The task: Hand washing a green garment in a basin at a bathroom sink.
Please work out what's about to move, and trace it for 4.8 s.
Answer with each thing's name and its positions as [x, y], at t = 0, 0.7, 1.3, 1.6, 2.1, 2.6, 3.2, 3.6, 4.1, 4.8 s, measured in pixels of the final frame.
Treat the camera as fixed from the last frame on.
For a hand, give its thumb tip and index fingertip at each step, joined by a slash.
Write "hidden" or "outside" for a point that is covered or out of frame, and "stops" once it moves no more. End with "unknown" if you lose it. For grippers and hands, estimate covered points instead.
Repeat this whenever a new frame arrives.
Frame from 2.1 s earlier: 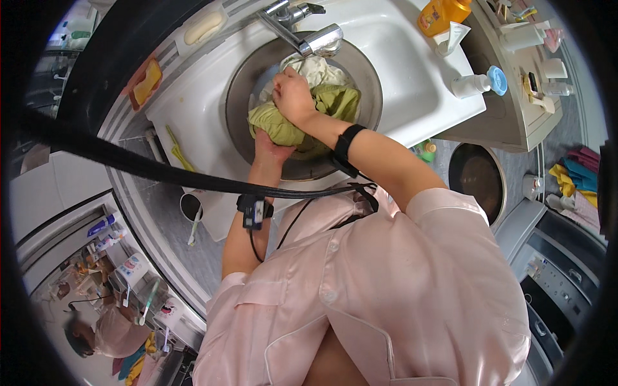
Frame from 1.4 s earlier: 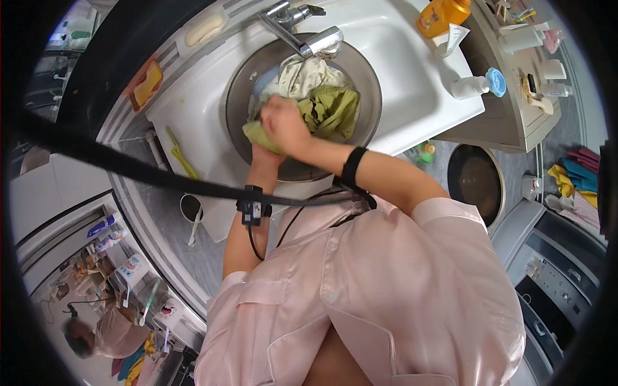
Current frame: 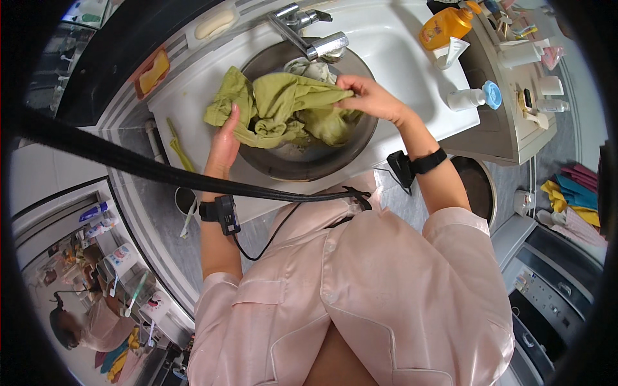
green garment: [285, 108] [299, 121] [312, 96] [317, 90] [306, 97] [262, 98] [290, 100] [287, 123] [292, 112] [291, 106]
left hand: [230, 107]/[239, 98] [292, 121]/[268, 94] [233, 125]/[232, 114] [239, 134]/[237, 123] [280, 110]/[275, 110] [217, 64]/[220, 54] [240, 90]/[258, 81] [285, 95]/[297, 89] [292, 105]/[300, 99] [284, 101]/[298, 96]
right hand: [337, 106]/[341, 100] [283, 97]/[287, 84] [359, 50]/[373, 39] [397, 39]/[405, 27] [314, 59]/[327, 45] [324, 110]/[326, 87] [339, 60]/[323, 61] [265, 99]/[275, 96] [269, 100]/[282, 98] [266, 105]/[276, 106]

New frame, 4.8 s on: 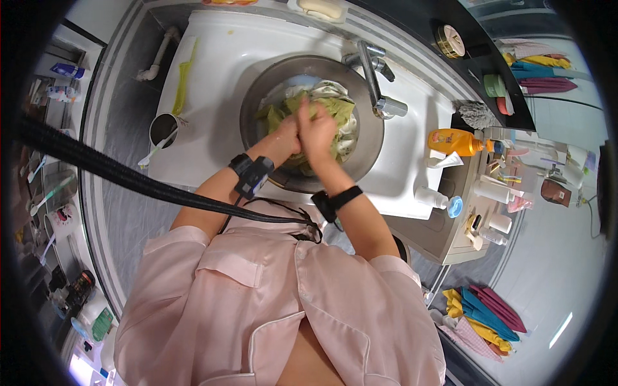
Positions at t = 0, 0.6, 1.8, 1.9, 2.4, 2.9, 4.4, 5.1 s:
green garment: [314, 118] [321, 119] [320, 122] [314, 127] [310, 127] [311, 122] [326, 122] [306, 127]
left hand: [308, 108]/[320, 114] [313, 115]/[319, 120] [306, 118]/[314, 123] [316, 125]/[323, 128] [311, 124]/[318, 130] [320, 108]/[329, 113] [299, 105]/[310, 110] [307, 104]/[318, 112]
right hand: [302, 103]/[306, 109] [296, 117]/[301, 121] [294, 119]/[302, 128] [325, 101]/[329, 112] [323, 99]/[328, 108] [318, 100]/[325, 111] [289, 102]/[299, 110] [317, 85]/[320, 97]

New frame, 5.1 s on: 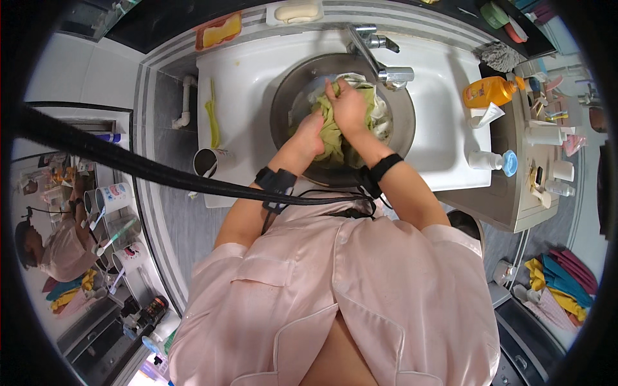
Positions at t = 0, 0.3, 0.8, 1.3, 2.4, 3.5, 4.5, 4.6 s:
green garment: [333, 124] [353, 114] [354, 112] [353, 113] [353, 114] [351, 116] [316, 111] [316, 110]
left hand: [327, 103]/[342, 106] [318, 102]/[331, 106] [309, 96]/[323, 99] [312, 99]/[321, 100] [310, 100]/[325, 99] [312, 97]/[326, 100] [277, 86]/[296, 82] [270, 83]/[292, 78]
right hand: [326, 82]/[335, 91] [297, 105]/[310, 108] [295, 110]/[306, 113] [291, 108]/[305, 114] [289, 114]/[303, 115] [292, 102]/[306, 108] [346, 130]/[350, 116] [349, 126]/[350, 114]

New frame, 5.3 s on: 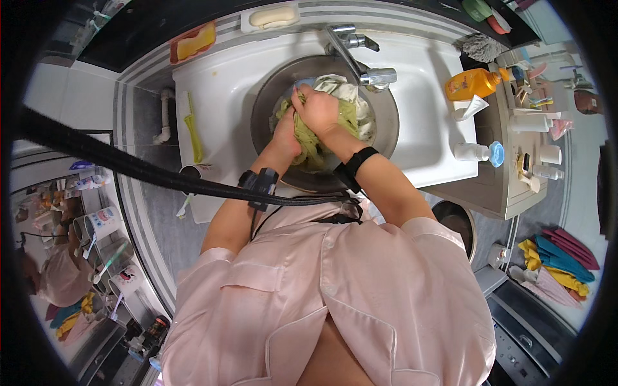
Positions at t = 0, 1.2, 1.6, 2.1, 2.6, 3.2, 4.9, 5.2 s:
left hand: [297, 99]/[314, 101] [286, 107]/[297, 105] [299, 103]/[313, 102] [302, 109]/[317, 108] [301, 106]/[315, 105] [304, 108]/[318, 109] [302, 107]/[321, 109] [298, 107]/[315, 111]
right hand: [293, 92]/[303, 97] [284, 101]/[296, 111] [303, 81]/[312, 93] [301, 89]/[310, 98] [296, 90]/[306, 98] [308, 91]/[317, 102] [310, 97]/[317, 104] [298, 101]/[307, 109]

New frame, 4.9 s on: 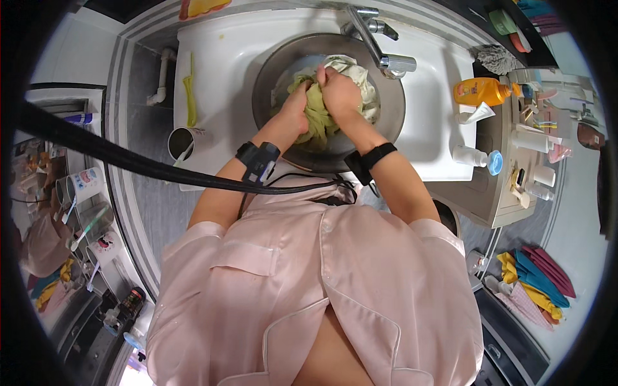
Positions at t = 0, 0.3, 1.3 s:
right hand: [319, 69]/[325, 78] [307, 71]/[314, 82] [305, 78]/[312, 85]

